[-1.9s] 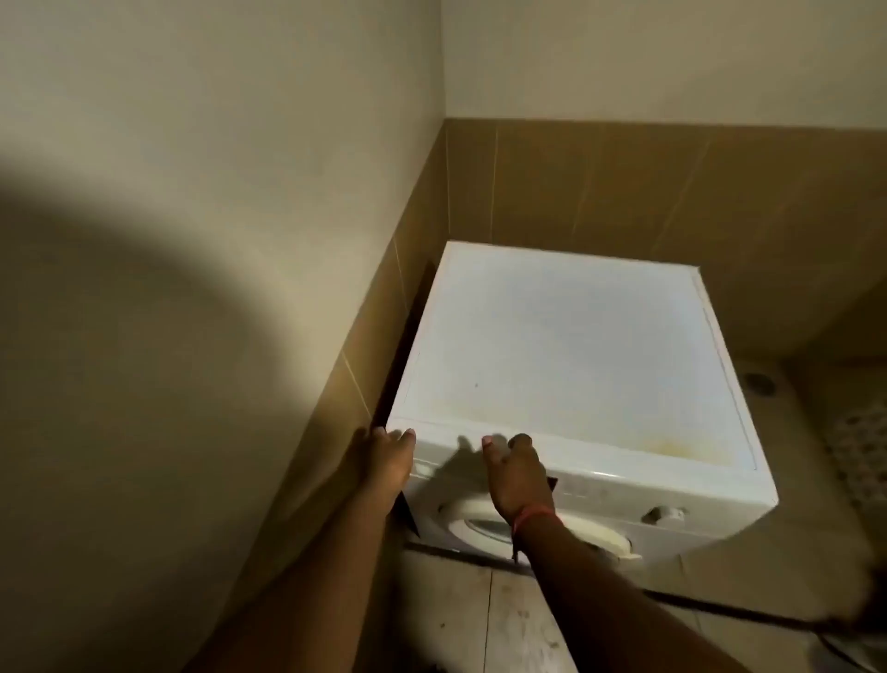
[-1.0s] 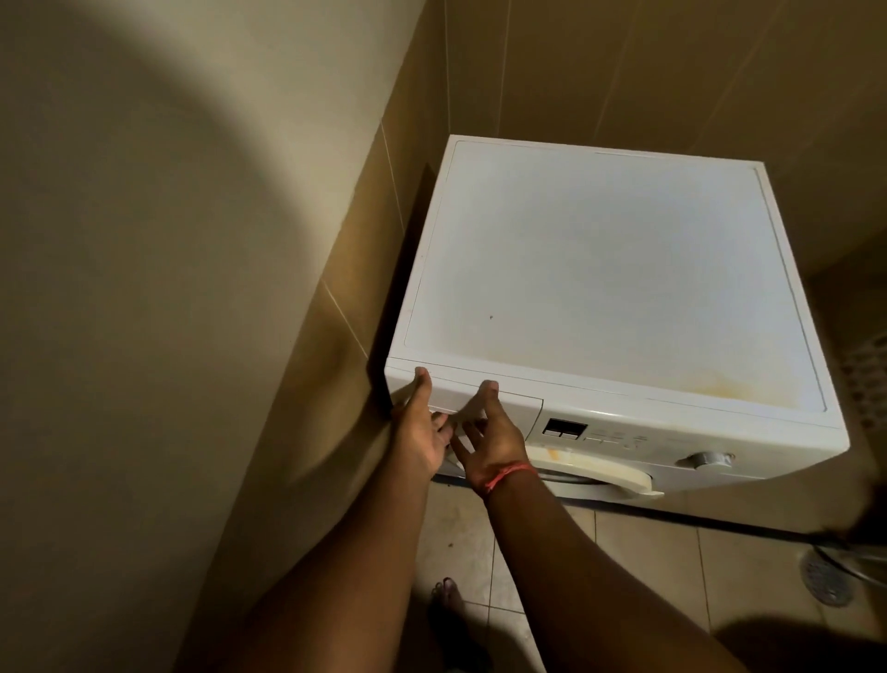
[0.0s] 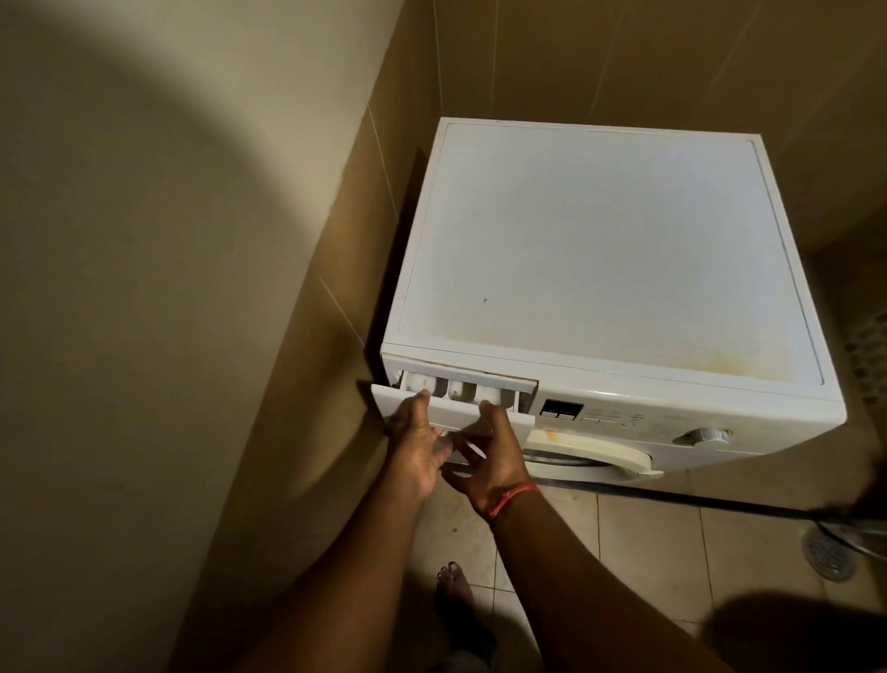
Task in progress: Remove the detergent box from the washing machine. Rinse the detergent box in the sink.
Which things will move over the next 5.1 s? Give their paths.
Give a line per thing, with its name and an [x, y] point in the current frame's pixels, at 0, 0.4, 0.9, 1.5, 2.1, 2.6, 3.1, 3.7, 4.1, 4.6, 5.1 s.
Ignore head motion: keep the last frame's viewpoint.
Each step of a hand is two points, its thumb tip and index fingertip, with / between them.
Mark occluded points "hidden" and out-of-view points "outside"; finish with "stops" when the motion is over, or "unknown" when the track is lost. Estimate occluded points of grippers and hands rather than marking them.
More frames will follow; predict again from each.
white detergent drawer with blue insert: [456, 402] [455, 423] [455, 433] [450, 423] [452, 426] [455, 472] [622, 584] outside hidden hidden hidden
left hand: [434, 395]/[434, 402] [423, 445]/[419, 450] [412, 469]/[404, 471] [401, 433]/[404, 405] [399, 452]/[400, 390] [390, 508]/[398, 454] [538, 586]/[552, 521] outside unknown
right hand: [476, 404]/[458, 425] [476, 457]/[526, 473] [489, 485]/[530, 467] [433, 442]/[451, 397] [420, 447]/[446, 405] [471, 487]/[471, 448] [689, 636]/[690, 601] outside unknown

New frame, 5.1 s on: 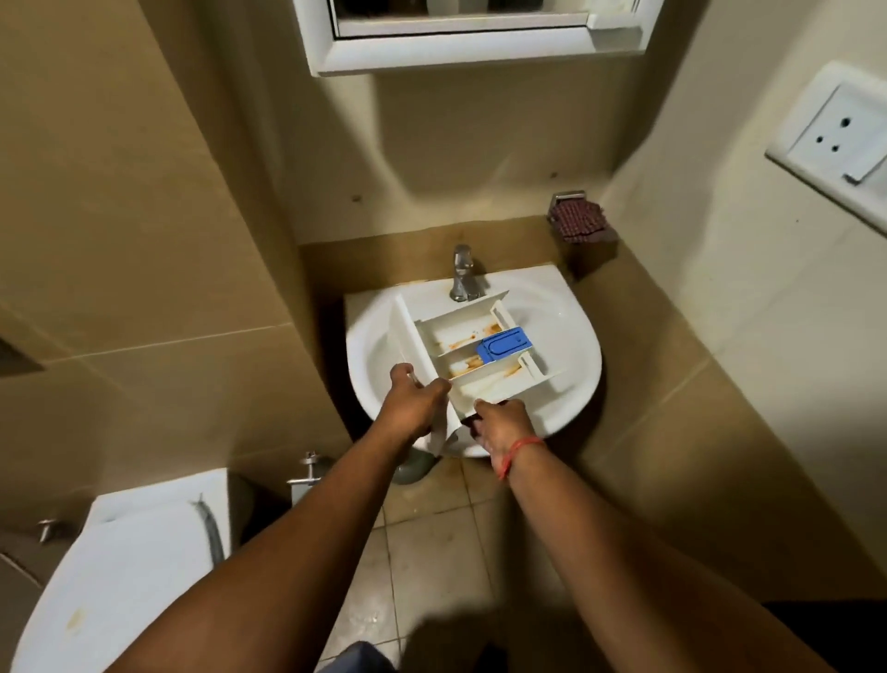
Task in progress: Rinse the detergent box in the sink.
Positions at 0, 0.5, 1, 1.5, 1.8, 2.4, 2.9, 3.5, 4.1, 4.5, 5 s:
white detergent drawer with blue insert: [474, 358] [480, 334] [490, 338] [490, 335] [489, 336] [487, 338] [484, 339] [491, 339] stops
left hand: [442, 379]/[413, 364] [454, 348]/[437, 343] [461, 354]/[441, 348] [459, 353]/[443, 349] [460, 354]/[443, 345] [462, 355]/[441, 334] [457, 359]/[438, 334] [467, 358]/[446, 332] stops
right hand: [471, 405]/[477, 404] [520, 358]/[521, 365] [465, 259]/[460, 252] [471, 256]/[459, 248] [485, 242]/[482, 241] [493, 343]/[494, 351] [490, 340]/[486, 344] [456, 320]/[443, 313] [469, 341]/[462, 342] [475, 348]/[472, 353] [503, 340]/[510, 345]

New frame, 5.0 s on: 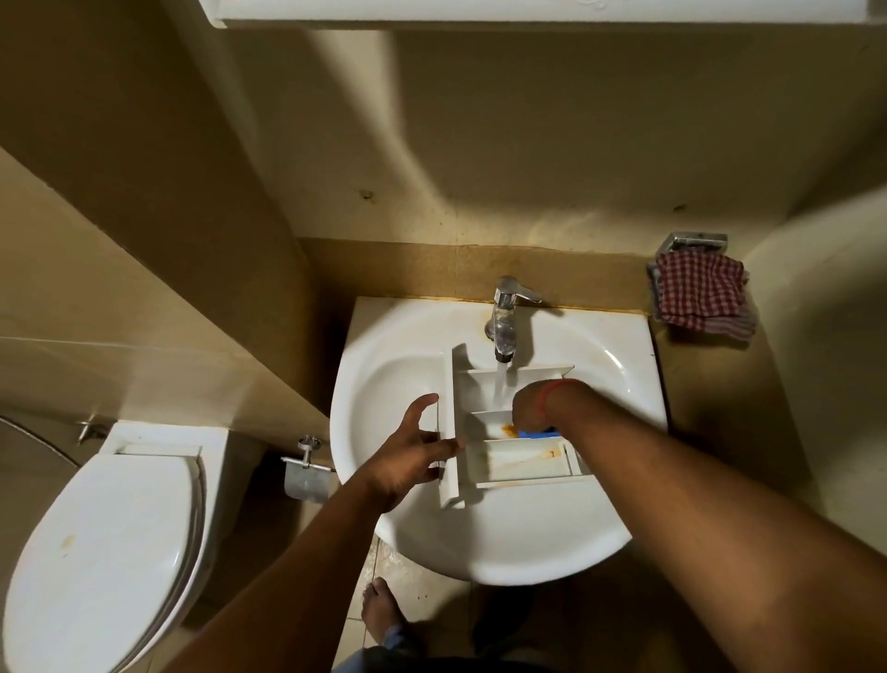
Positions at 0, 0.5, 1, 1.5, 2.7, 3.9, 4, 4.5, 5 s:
right hand: [529, 422]/[537, 431] [482, 392]/[461, 392] [508, 376]/[503, 370] [477, 436]/[453, 403] [565, 395]/[565, 364] [510, 455]/[497, 447] [463, 474]/[462, 449] [513, 400]/[501, 386] [514, 432]/[496, 433]

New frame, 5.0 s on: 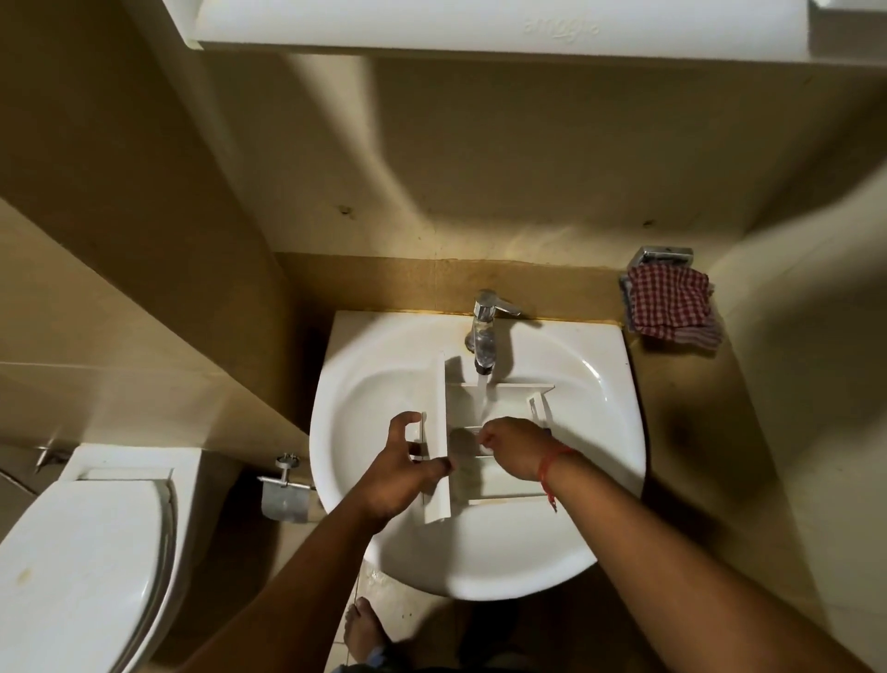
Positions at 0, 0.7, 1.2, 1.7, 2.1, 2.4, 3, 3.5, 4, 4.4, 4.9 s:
white detergent drawer with blue insert: [489, 443] [466, 438] [464, 441] [467, 447] [454, 439] [467, 442] [479, 441] stops
left hand: [449, 462]/[424, 417] [416, 463]/[394, 432] [404, 430]/[392, 440] [416, 452]/[387, 426] [414, 460]/[352, 443] [415, 463]/[388, 476] [426, 462]/[413, 450] [416, 467]/[424, 446] stops
right hand: [496, 443]/[479, 444] [533, 457]/[533, 442] [539, 451]/[534, 431] [557, 411]/[547, 423] [510, 413]/[521, 409] [520, 434]/[516, 412] [533, 412]/[551, 371] [534, 393]/[530, 374] [469, 455]/[466, 433] [455, 466]/[454, 463] [446, 467]/[453, 471]

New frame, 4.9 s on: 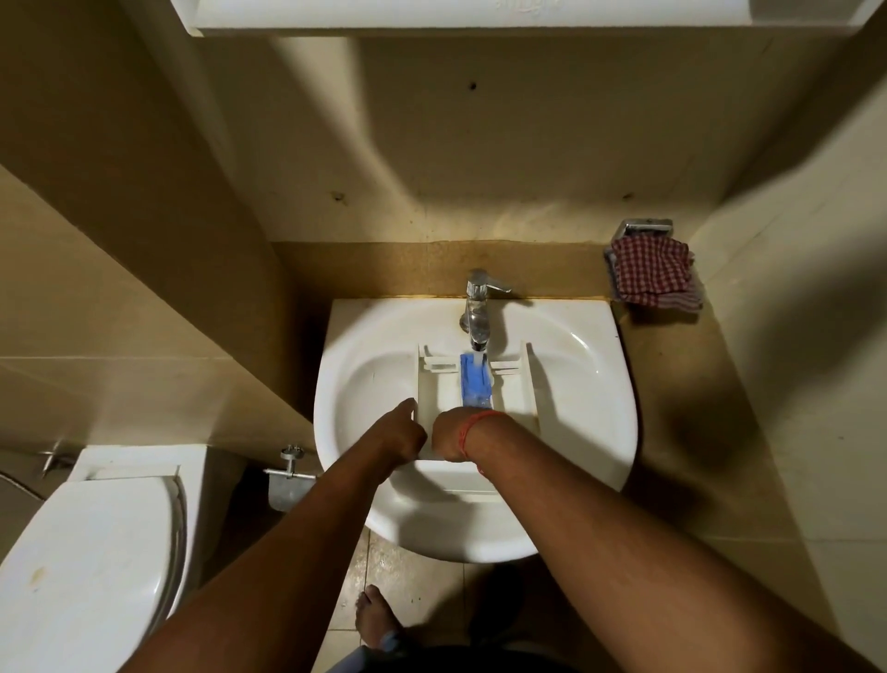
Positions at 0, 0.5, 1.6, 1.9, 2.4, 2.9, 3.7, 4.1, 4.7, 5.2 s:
right hand: [446, 439]/[453, 444] [457, 435]/[462, 444] [449, 442]/[456, 447] [449, 440]/[457, 448] [434, 440]/[444, 443] [430, 442]/[446, 443] [436, 435]/[448, 434] [427, 440]/[442, 439] [452, 443]/[454, 453] [492, 408]/[499, 386]

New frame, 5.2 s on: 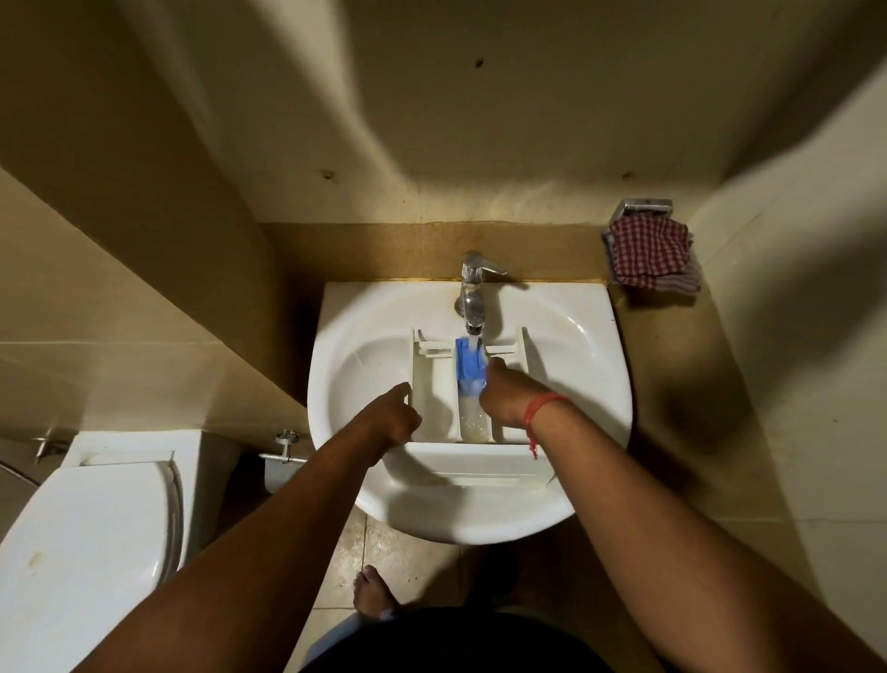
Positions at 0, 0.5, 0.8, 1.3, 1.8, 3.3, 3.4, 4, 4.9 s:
white detergent drawer with blue insert: [473, 398] [447, 397] [437, 416] [450, 426] [450, 426] [450, 398] [451, 397] [448, 397] [455, 393]
left hand: [413, 421]/[416, 409] [384, 417]/[388, 384] [399, 394]/[389, 370] [415, 402]/[422, 411] [411, 398]/[392, 405] [408, 391]/[397, 390] [407, 391]/[397, 389] [410, 395]/[397, 390] [416, 392]/[402, 383]
right hand: [487, 392]/[494, 370] [472, 402]/[439, 366] [466, 402]/[452, 397] [516, 362]/[511, 367] [507, 357]/[510, 354] [495, 348]/[514, 321] [493, 347]/[495, 321] [443, 387]/[442, 380] [439, 385]/[441, 377]

